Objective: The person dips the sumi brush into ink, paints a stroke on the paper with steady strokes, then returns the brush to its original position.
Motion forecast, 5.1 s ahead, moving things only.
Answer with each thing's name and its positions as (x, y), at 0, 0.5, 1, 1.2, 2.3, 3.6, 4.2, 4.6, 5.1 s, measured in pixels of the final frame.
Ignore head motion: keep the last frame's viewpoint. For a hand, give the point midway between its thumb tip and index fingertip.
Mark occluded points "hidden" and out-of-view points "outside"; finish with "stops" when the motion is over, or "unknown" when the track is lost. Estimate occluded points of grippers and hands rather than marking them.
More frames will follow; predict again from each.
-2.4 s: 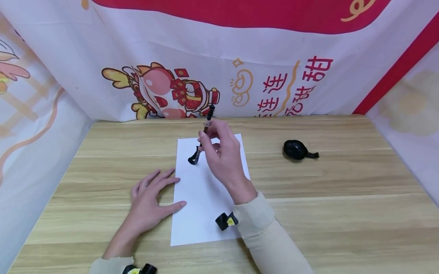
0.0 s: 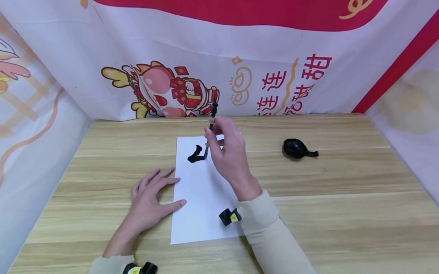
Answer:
brown calligraphy brush: (211, 129) (213, 130) (208, 130) (206, 132) (205, 133) (202, 133) (200, 135) stops
right hand: (205, 126) (206, 126) (201, 128) (199, 130) (198, 129) (196, 130) stops

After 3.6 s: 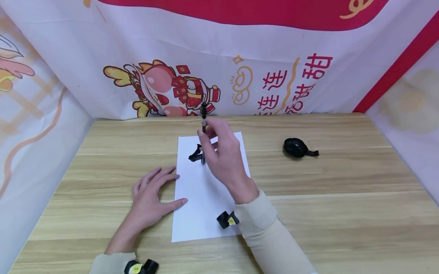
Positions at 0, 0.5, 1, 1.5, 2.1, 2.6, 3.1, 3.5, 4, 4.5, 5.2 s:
right hand: (198, 129) (195, 129) (195, 129) (195, 128) (195, 129) (195, 129) (191, 133) (191, 134) (191, 134) (194, 132) (195, 132)

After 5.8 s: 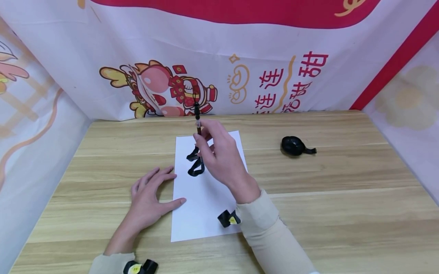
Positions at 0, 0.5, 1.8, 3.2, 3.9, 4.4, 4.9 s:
brown calligraphy brush: (200, 134) (199, 134) (199, 133) (243, 115) (264, 118) (315, 124) (363, 128)
right hand: (192, 132) (192, 131) (192, 131) (239, 106) (262, 111) (316, 114) (369, 120)

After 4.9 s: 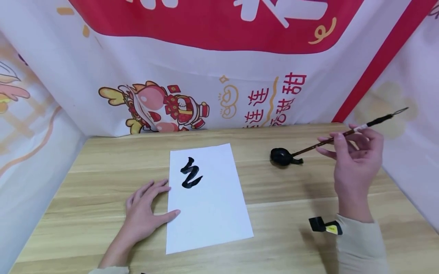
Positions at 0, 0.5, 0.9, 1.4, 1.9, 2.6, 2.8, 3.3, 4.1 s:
brown calligraphy brush: (336, 138) (349, 145) (354, 145) (343, 153) (326, 167) (303, 180) (301, 185) (294, 189) (292, 192)
right hand: (341, 130) (358, 136) (361, 140) (341, 151) (324, 166) (302, 184) (299, 188) (292, 191) (292, 188)

